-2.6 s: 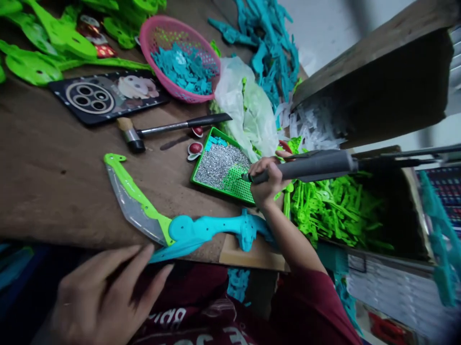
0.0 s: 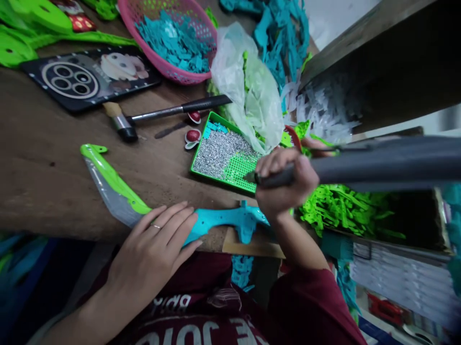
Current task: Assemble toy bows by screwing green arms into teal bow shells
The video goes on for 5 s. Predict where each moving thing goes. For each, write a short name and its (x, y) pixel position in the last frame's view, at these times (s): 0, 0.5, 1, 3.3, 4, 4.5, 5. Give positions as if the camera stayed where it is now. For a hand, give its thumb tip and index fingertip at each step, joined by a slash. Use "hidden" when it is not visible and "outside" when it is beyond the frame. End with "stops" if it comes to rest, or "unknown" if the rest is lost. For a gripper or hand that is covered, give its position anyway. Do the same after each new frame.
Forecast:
teal toy bow with green arms: (205, 219) (195, 223) (205, 220) (182, 228) (191, 216) (186, 218) (198, 220)
gray electric screwdriver: (367, 165) (336, 157) (316, 152) (280, 245) (306, 152) (307, 144) (315, 155)
left hand: (195, 234)/(199, 214) (195, 236)/(198, 215) (190, 238)/(196, 215) (178, 230)/(179, 219) (233, 239)/(246, 223) (232, 237)/(244, 227) (229, 123)/(224, 127)

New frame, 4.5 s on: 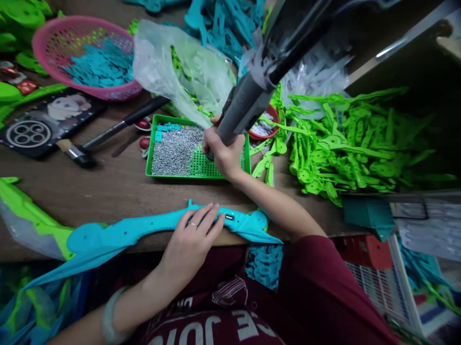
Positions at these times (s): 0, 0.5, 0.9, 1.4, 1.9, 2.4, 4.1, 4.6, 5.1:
teal toy bow with green arms: (169, 221) (184, 221) (184, 221) (184, 221) (182, 224) (177, 214) (161, 220) (169, 221) (170, 218)
gray electric screwdriver: (241, 110) (249, 119) (275, 109) (293, 102) (278, 103) (268, 105) hidden (336, 224) (346, 284)
left hand: (212, 230)/(224, 217) (171, 120)/(172, 126) (171, 112)/(160, 118) (228, 211)/(230, 205) (235, 217)/(231, 217) (230, 220)/(227, 222) (215, 220)/(211, 207) (219, 221)/(219, 207) (224, 227)/(225, 229)
right hand: (205, 129)/(209, 125) (217, 131)/(219, 118) (237, 123)/(240, 113) (268, 119)/(264, 103) (262, 123)/(264, 115) (256, 127)/(260, 120) unknown

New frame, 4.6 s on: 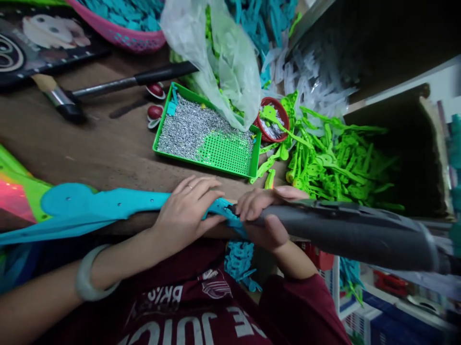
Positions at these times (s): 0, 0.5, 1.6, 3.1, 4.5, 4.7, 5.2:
teal toy bow with green arms: (162, 204) (164, 203) (166, 202) (186, 229) (184, 215) (182, 208) (160, 187)
gray electric screwdriver: (346, 233) (363, 291) (300, 209) hidden (343, 172) stops
left hand: (222, 213)/(225, 199) (232, 220)/(231, 223) (215, 209)/(218, 201) (223, 269)/(218, 256) (227, 272)/(215, 260) (235, 270)/(226, 262) (253, 254)/(246, 248)
right hand: (270, 221)/(285, 201) (287, 277)/(319, 239) (233, 222)/(229, 193) (235, 290)/(223, 284) (259, 264)/(254, 252) (258, 252)/(253, 240) (309, 194)/(317, 214)

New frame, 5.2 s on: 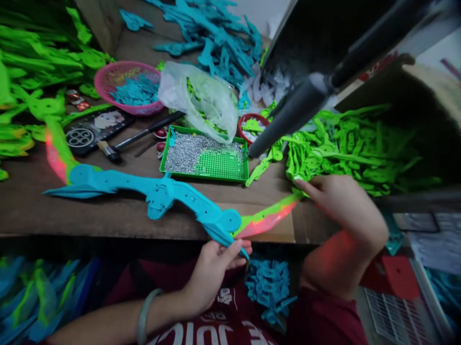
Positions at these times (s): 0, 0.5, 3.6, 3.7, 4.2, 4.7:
teal toy bow with green arms: (162, 193) (177, 204) (183, 193) (183, 193) (181, 199) (188, 199)
gray electric screwdriver: (292, 113) (310, 174) (273, 129) (277, 129) (276, 123) (344, 258)
left hand: (243, 242)/(245, 244) (243, 232)/(251, 247) (205, 165)/(208, 171) (200, 190)/(208, 190) (233, 234)/(243, 225) (233, 229)/(245, 221)
right hand: (295, 183)/(312, 202) (250, 209)/(227, 157) (245, 131)/(249, 123) (245, 131)/(249, 123) (245, 126)/(254, 123) (278, 251)/(291, 224)

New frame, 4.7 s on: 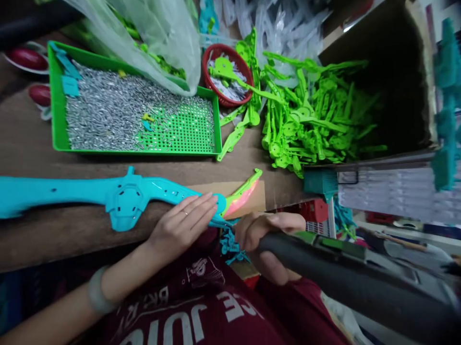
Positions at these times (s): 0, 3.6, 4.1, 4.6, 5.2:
teal toy bow with green arms: (128, 196) (116, 184) (115, 196) (111, 198) (121, 193)
gray electric screwdriver: (353, 278) (296, 58) (303, 239) (323, 106) (261, 59)
right hand: (265, 262)/(283, 228) (217, 71)/(232, 56) (200, 224)/(212, 188) (210, 130)/(210, 104) (201, 60)/(208, 60)

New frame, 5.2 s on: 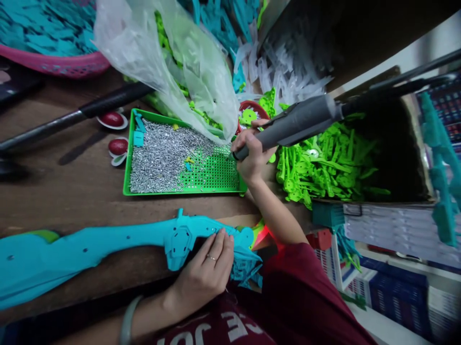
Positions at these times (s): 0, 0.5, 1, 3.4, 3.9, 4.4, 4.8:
teal toy bow with green arms: (176, 237) (172, 237) (164, 249) (188, 239) (188, 239) (191, 241) (189, 244)
gray electric screwdriver: (292, 125) (321, 247) (320, 206) (312, 153) stops
left hand: (225, 259)/(234, 240) (228, 263)/(234, 248) (214, 252)/(222, 235) unknown
right hand: (250, 129)/(250, 123) (232, 265)/(248, 233) (250, 250)/(244, 209) (267, 128)/(267, 131) (261, 228)/(261, 227) (241, 235)/(233, 239) (241, 239)/(237, 242)

